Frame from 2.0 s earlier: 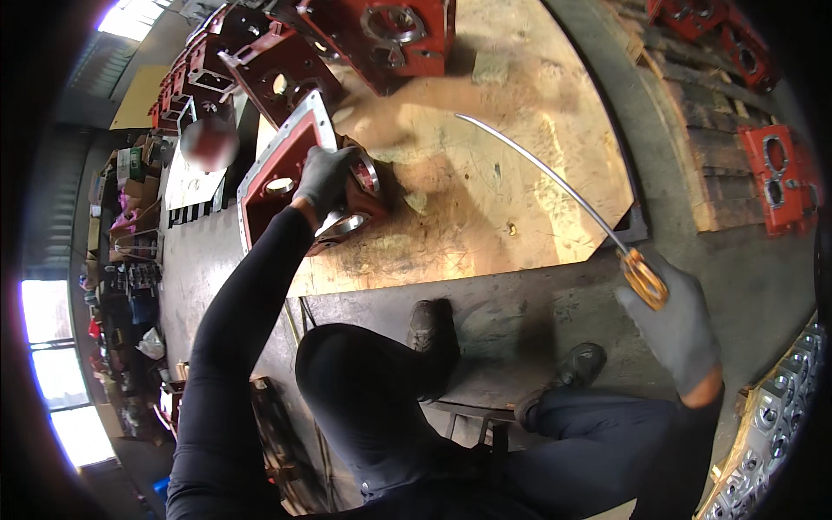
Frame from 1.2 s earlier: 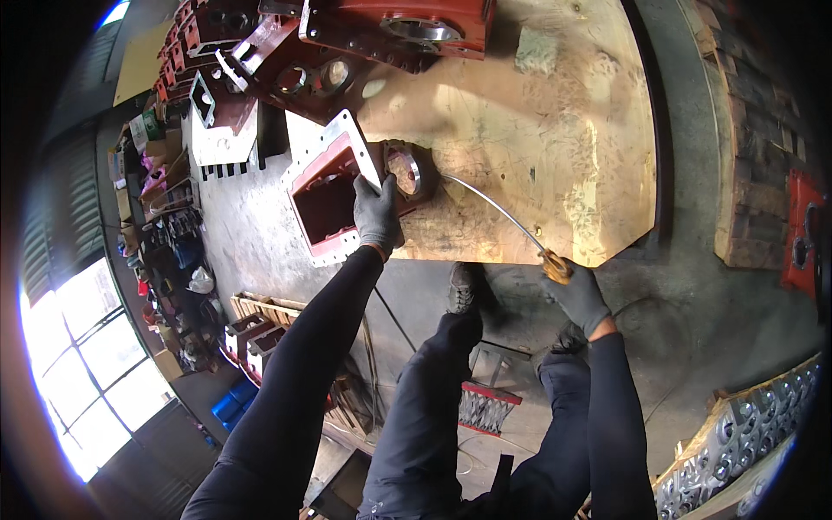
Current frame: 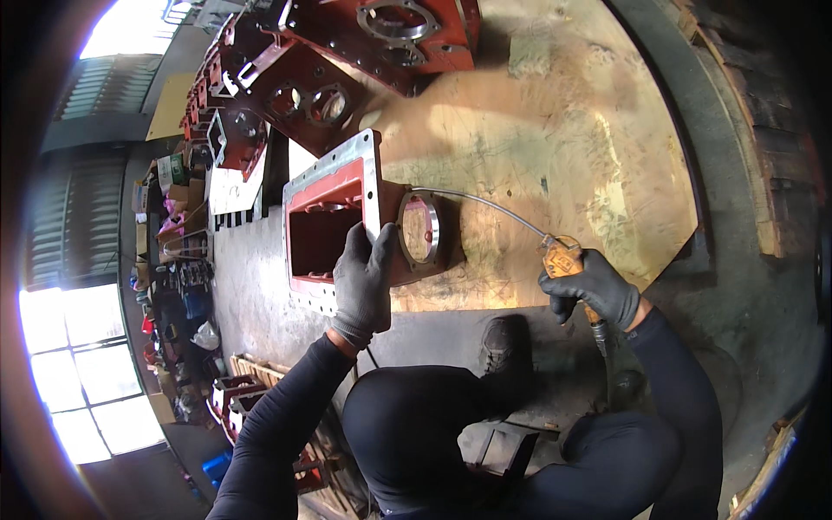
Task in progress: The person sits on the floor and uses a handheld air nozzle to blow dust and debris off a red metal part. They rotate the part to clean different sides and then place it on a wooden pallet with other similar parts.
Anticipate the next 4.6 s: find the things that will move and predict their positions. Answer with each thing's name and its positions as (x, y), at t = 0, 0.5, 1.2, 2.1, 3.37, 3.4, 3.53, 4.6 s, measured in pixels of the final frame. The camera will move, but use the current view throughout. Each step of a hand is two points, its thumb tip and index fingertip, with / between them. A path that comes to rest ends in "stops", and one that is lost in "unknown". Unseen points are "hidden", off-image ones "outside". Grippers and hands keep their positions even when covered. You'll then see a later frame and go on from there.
red cast metal gearbox housing: (360, 224) (353, 235) (355, 235) (348, 234) (348, 240) (348, 241) (341, 245) (350, 238)
orange air blow gun with long nozzle: (562, 260) (566, 265) (572, 295) (573, 298) (582, 323) (583, 322) (573, 325) (574, 319)
left hand: (389, 232)/(382, 231) (388, 217)/(383, 223) (385, 215)/(384, 221) (387, 235)/(387, 201) (394, 217)/(389, 219) (392, 212)/(388, 217) (387, 215)/(384, 222) (398, 217)/(390, 222)
right hand: (549, 284)/(551, 286) (548, 287)/(559, 288) (555, 321)/(560, 314) (555, 325)/(559, 319) (566, 350)/(569, 340) (565, 350)/(569, 340) (556, 351)/(563, 342) (556, 343)/(563, 338)

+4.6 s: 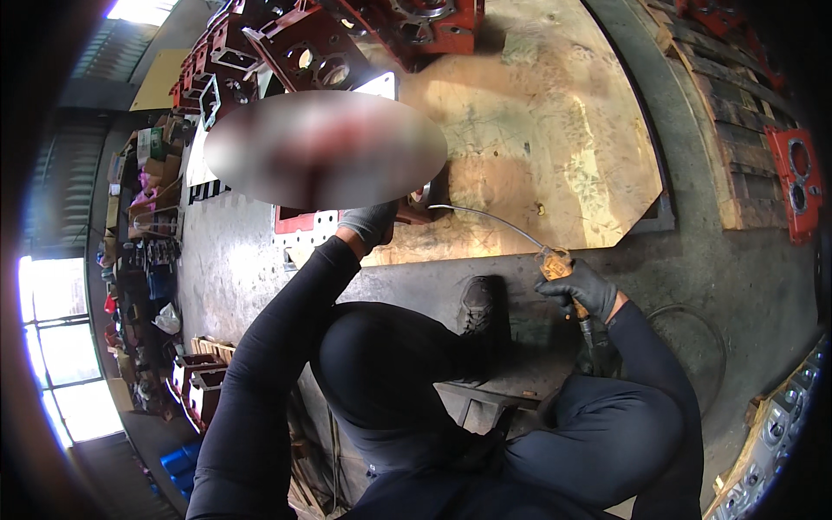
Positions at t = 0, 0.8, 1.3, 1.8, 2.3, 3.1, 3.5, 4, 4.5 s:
orange air blow gun with long nozzle: (555, 265) (551, 249) (543, 239) (562, 233) (559, 213) (551, 204) (556, 205) (577, 233) (578, 234)
left hand: (405, 148)/(389, 163) (386, 159)/(393, 137) (389, 156)/(390, 137) (407, 157)/(391, 149) (404, 152)/(393, 150) (407, 148)/(386, 165) (413, 150)/(386, 163) (406, 161)/(397, 143) (382, 146)/(389, 151)
right hand: (539, 287)/(544, 285) (537, 268)/(542, 269) (526, 259)/(527, 261) (550, 252)/(547, 254) (549, 231)/(543, 233) (539, 226)/(532, 229) (546, 226)/(542, 229) (563, 254)/(562, 250) (563, 260)/(563, 248)

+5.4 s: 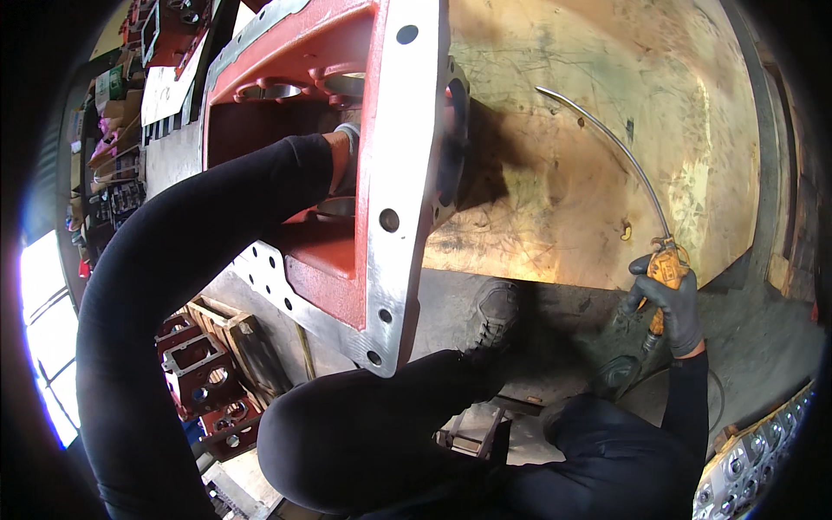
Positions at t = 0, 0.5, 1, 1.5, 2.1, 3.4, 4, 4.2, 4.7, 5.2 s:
red cast metal gearbox housing: (345, 175) (341, 175) (330, 157) (298, 157) (273, 169) (305, 238) (299, 239) (302, 236) (313, 231) (271, 220)
orange air blow gun with long nozzle: (667, 266) (666, 265) (666, 265) (664, 253) (659, 244) (669, 247) stops
left hand: (402, 176)/(410, 171) (393, 172)/(403, 171) (303, 181)/(311, 181) (298, 211)/(317, 199) (408, 243)/(363, 164) (374, 349)/(327, 293) (375, 351)/(325, 297) (374, 351)/(327, 296) (373, 347)/(324, 297) (379, 353)/(330, 300)
right hand: (643, 278)/(639, 266) (643, 280)/(640, 252) (645, 275)/(639, 264) (641, 263)/(638, 253) (638, 255)/(634, 246) (649, 253)/(642, 243) stops

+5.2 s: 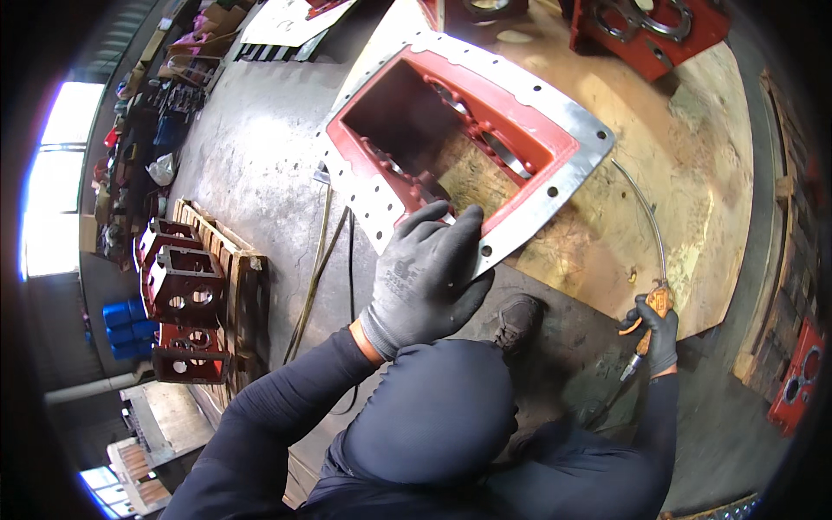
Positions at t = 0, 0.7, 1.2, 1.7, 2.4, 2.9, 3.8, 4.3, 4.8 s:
red cast metal gearbox housing: (458, 149) (435, 149) (436, 147) (437, 146) (463, 149) (452, 148) (456, 145) (469, 153) (455, 152)
orange air blow gun with long nozzle: (658, 303) (662, 301) (662, 299) (661, 298) (655, 294) (646, 289) (644, 289) (646, 296) (750, 382)
left hand: (477, 274)/(484, 211) (488, 275)/(485, 209) (487, 276)/(485, 209) (486, 276)/(485, 209) (481, 265)/(480, 212) (478, 258)/(477, 214) (481, 258)/(476, 223) (457, 259)/(464, 207) (459, 284)/(455, 211)
right hand: (644, 303)/(640, 300) (646, 299)/(644, 298) (647, 298)/(643, 298) (646, 299)/(642, 299) (640, 298)/(636, 296) (631, 292)/(629, 291) (628, 293)/(624, 293) (632, 302)/(630, 295) (734, 384)/(737, 365)

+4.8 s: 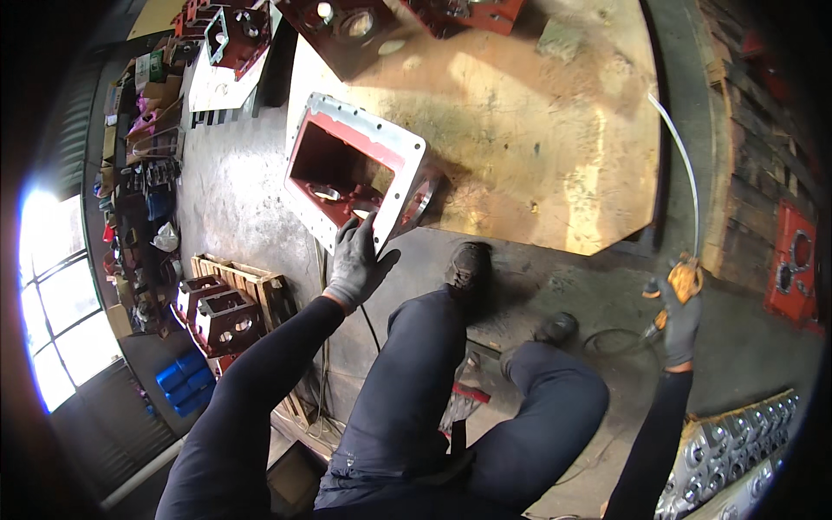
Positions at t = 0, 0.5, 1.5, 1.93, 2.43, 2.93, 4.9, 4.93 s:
red cast metal gearbox housing: (358, 175) (353, 180) (466, 197) (675, 192) hidden hidden hidden hidden
orange air blow gun with long nozzle: (684, 278) (677, 462) (776, 425) hidden hidden hidden hidden hidden
left hand: (392, 255)/(370, 213) (392, 235)/(389, 221) (438, 223)/(421, 216) (638, 201)/(612, 197) unknown
right hand: (661, 282)/(666, 263) (656, 461)/(668, 443) (759, 413)/(761, 403) (800, 381)/(803, 370) unknown

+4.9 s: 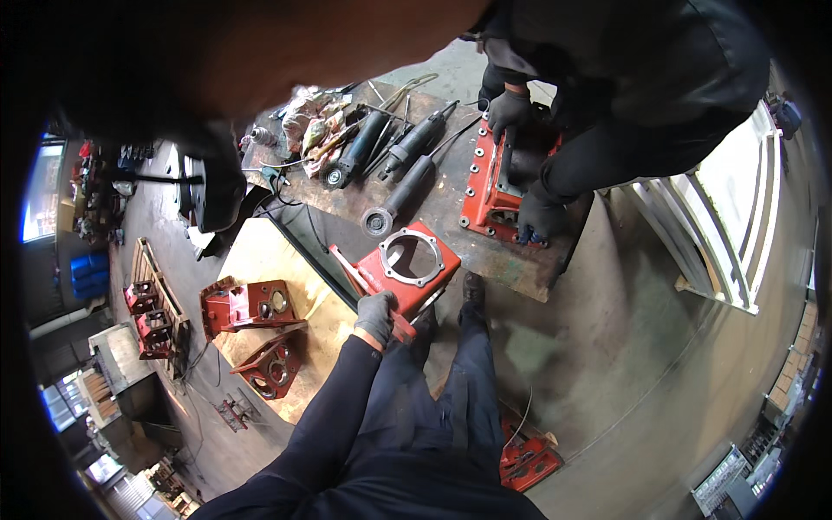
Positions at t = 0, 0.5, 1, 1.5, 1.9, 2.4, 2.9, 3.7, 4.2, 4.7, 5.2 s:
red cast metal gearbox housing: (400, 273) (416, 266) (418, 266) (424, 268) (422, 269) (425, 274) (429, 275) (400, 248) (402, 251) (412, 253) (437, 266)
orange air blow gun with long nozzle: hidden hidden hidden hidden (519, 406) (525, 403) (524, 417) (437, 446) (429, 487) hidden hidden
left hand: (392, 298)/(390, 300) (431, 278)/(425, 272) (425, 225)/(429, 224) (435, 200)/(441, 206) (432, 200)/(439, 209) (380, 263)/(365, 260) (394, 283)/(384, 286) (361, 255)/(363, 262) (367, 255)/(362, 272) (379, 269)/(364, 273) (401, 282)/(384, 283)

